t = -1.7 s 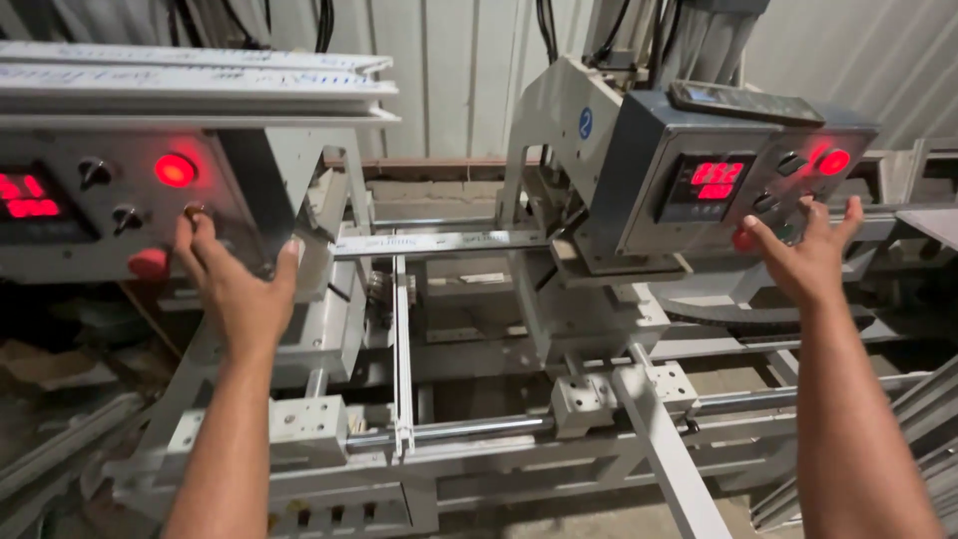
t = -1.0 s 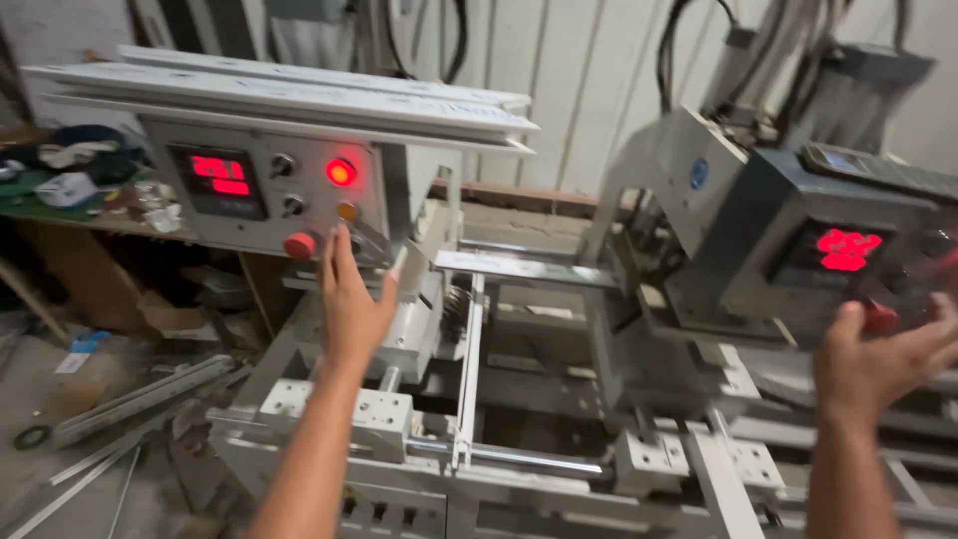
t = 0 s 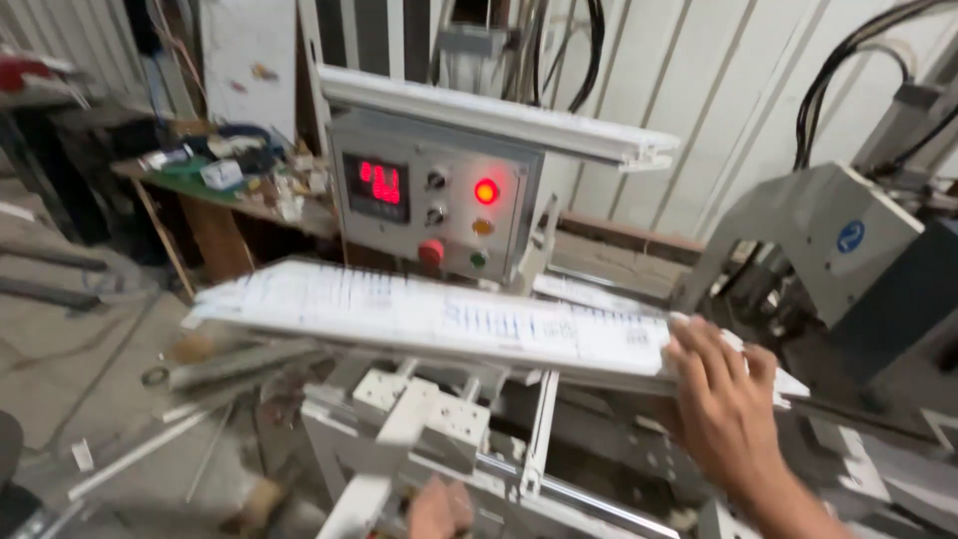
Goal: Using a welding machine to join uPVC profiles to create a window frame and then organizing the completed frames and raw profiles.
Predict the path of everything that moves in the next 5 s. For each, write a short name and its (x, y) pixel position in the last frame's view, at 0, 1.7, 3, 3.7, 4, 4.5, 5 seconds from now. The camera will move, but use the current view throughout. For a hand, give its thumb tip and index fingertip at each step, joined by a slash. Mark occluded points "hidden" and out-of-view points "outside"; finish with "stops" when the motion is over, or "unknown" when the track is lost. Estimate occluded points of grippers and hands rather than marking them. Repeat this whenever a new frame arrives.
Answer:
white mitred uPVC profile: (486, 325) (465, 411) (443, 387) (422, 364) (431, 368) stops
right hand: (657, 393)/(671, 347) (431, 471)/(467, 440) (446, 310)/(457, 310) (399, 380)/(403, 369) (492, 232)/(524, 200) (502, 242)/(523, 207) (499, 247)/(528, 208)

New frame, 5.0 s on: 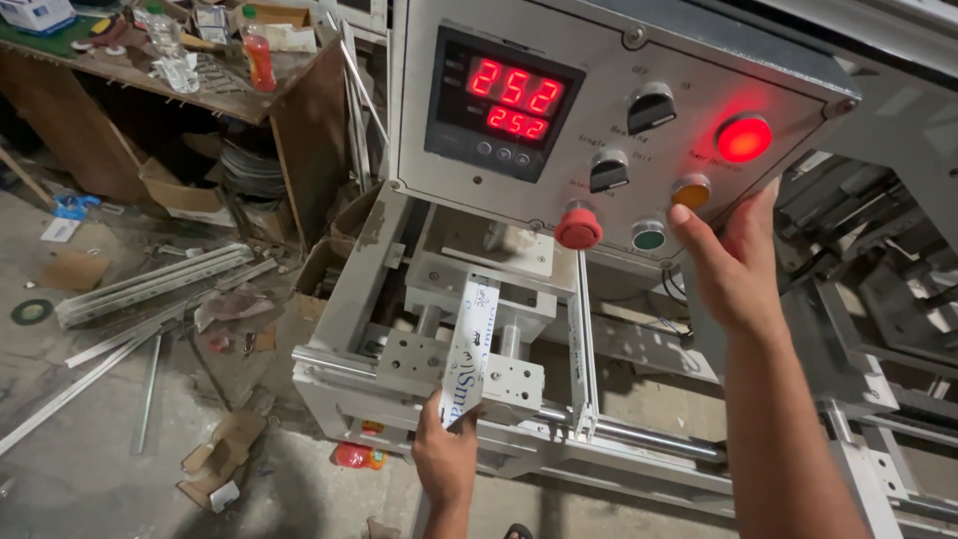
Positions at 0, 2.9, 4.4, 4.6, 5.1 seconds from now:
white mitred uPVC profile: (883, 28) (891, 517) (925, 478) (941, 487) (940, 474)
left hand: (471, 411)/(441, 392) (880, 525)/(842, 491) outside outside outside

